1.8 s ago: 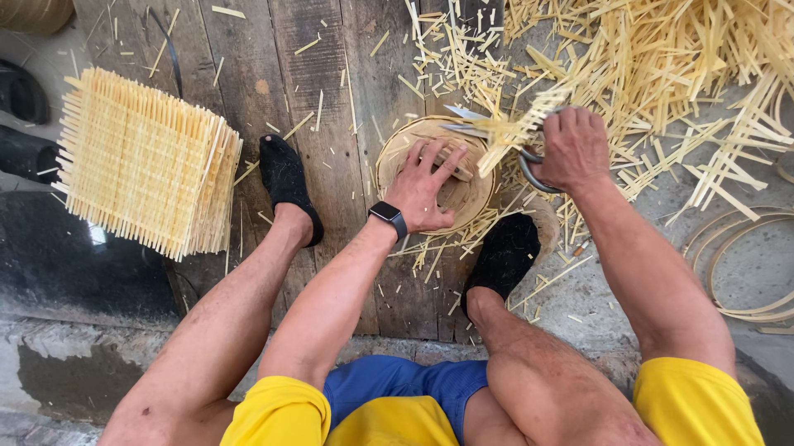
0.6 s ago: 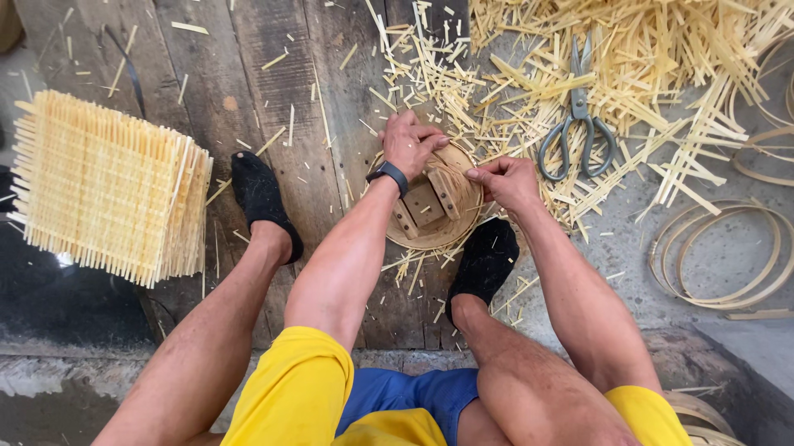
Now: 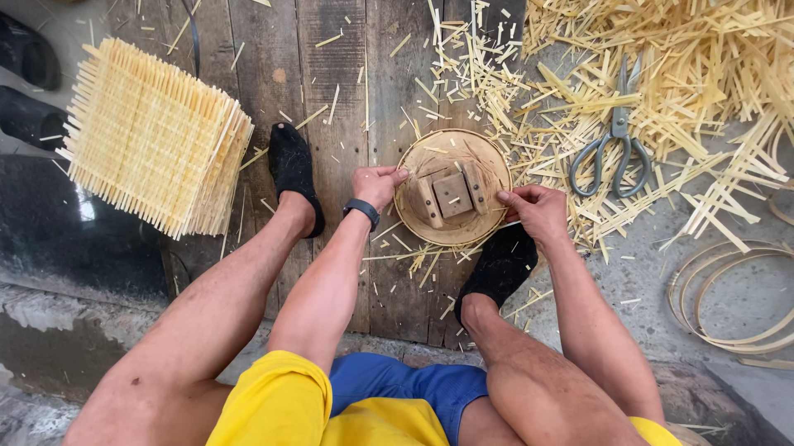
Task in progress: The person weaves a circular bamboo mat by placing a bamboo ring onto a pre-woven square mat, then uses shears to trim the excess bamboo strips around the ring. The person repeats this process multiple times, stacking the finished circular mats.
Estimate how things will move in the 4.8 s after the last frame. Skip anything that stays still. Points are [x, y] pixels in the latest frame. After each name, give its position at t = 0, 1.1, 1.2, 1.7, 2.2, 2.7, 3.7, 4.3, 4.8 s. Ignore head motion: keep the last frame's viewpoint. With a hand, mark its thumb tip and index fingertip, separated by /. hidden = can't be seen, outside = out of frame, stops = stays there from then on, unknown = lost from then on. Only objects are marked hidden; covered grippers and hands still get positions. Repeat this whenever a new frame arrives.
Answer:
round wooden mold with base: [452, 190] [478, 181] [481, 180] [567, 195] [558, 201] [567, 232] [466, 162] [442, 143] [442, 143]
round woven bamboo tray: [452, 188] [477, 165] [482, 162] [408, 149] [404, 115] outside outside stops
square woven bamboo mat: [149, 136] [149, 136] [149, 136] [149, 136] [149, 136] [149, 136] [127, 139] [155, 132] [159, 129]
left hand: [406, 172]/[400, 169] [450, 205]/[440, 168] [456, 193]/[451, 161] [359, 103]/[359, 129] [414, 182]/[425, 163] [324, 33]/[329, 17] [199, 173]/[160, 146] [223, 178]/[196, 149] [221, 197]/[179, 155]
right hand: [502, 195]/[506, 197] [468, 197]/[500, 165] [470, 189]/[500, 158] [598, 223]/[580, 190] [589, 224]/[574, 200] [602, 253]/[589, 231] [495, 187]/[501, 169] [509, 203]/[504, 203] [504, 204]/[498, 204]

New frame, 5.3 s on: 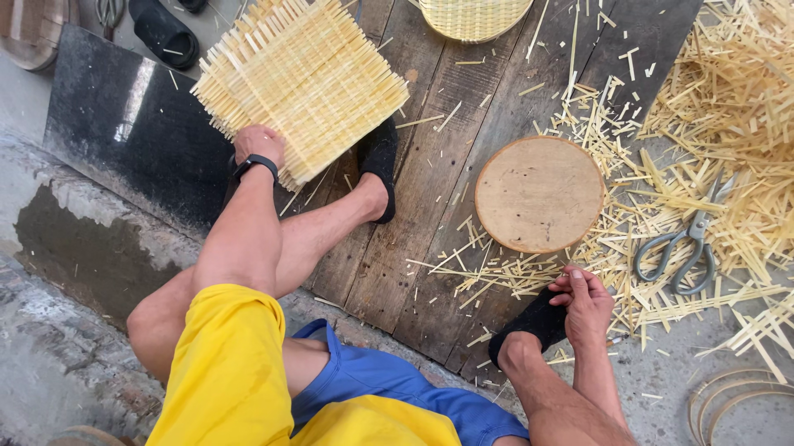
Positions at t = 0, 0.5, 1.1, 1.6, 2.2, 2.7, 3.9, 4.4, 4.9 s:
square woven bamboo mat: [313, 87] [245, 33] [559, 191] [554, 191] [544, 196] stops
thin bamboo ring: [757, 425] [757, 425] [757, 425] [757, 425] outside outside [578, 256] [555, 221] [546, 211]
left hand: [285, 137]/[276, 137] [193, 60]/[192, 57] [486, 174]/[481, 153] [495, 180]/[489, 163] [479, 168]/[454, 139] [499, 153]/[496, 130] [497, 174]/[519, 195] [468, 165]/[471, 188] [489, 174]/[486, 167]
right hand: [577, 272]/[568, 270] [579, 274]/[570, 270] [620, 239]/[610, 231] [604, 232]/[608, 232] [745, 393]/[779, 413] outside [676, 290]/[687, 269] [637, 237]/[647, 211] [610, 231]/[622, 222]

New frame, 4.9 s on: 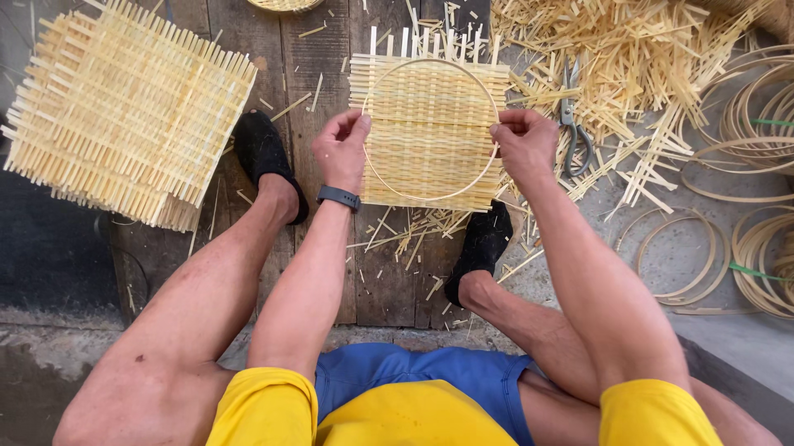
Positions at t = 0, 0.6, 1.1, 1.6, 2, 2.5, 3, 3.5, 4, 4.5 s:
square woven bamboo mat: [428, 126] [428, 126] [428, 126] [428, 126] [428, 126] [438, 130] [431, 152] [426, 154] [427, 156] [419, 141]
thin bamboo ring: [431, 129] [433, 128] [428, 139] [426, 136] [421, 127] [430, 115] [431, 124] [430, 129] [435, 141] [435, 158]
left hand: [367, 117]/[361, 112] [372, 128]/[365, 120] [369, 133]/[363, 128] [371, 134]/[364, 128] [413, 91]/[404, 72] [434, 70]/[427, 71] [432, 74]/[421, 89] [429, 76]/[418, 89] [426, 80]/[415, 98] [397, 187]/[412, 170]
right hand: [493, 127]/[499, 115] [487, 133]/[495, 124] [486, 136]/[496, 124] [486, 141]/[492, 130] [398, 193]/[404, 135] [406, 162]/[403, 124] [443, 83]/[440, 84] [465, 77]/[462, 117] [481, 83]/[485, 96] [578, 176]/[583, 175]

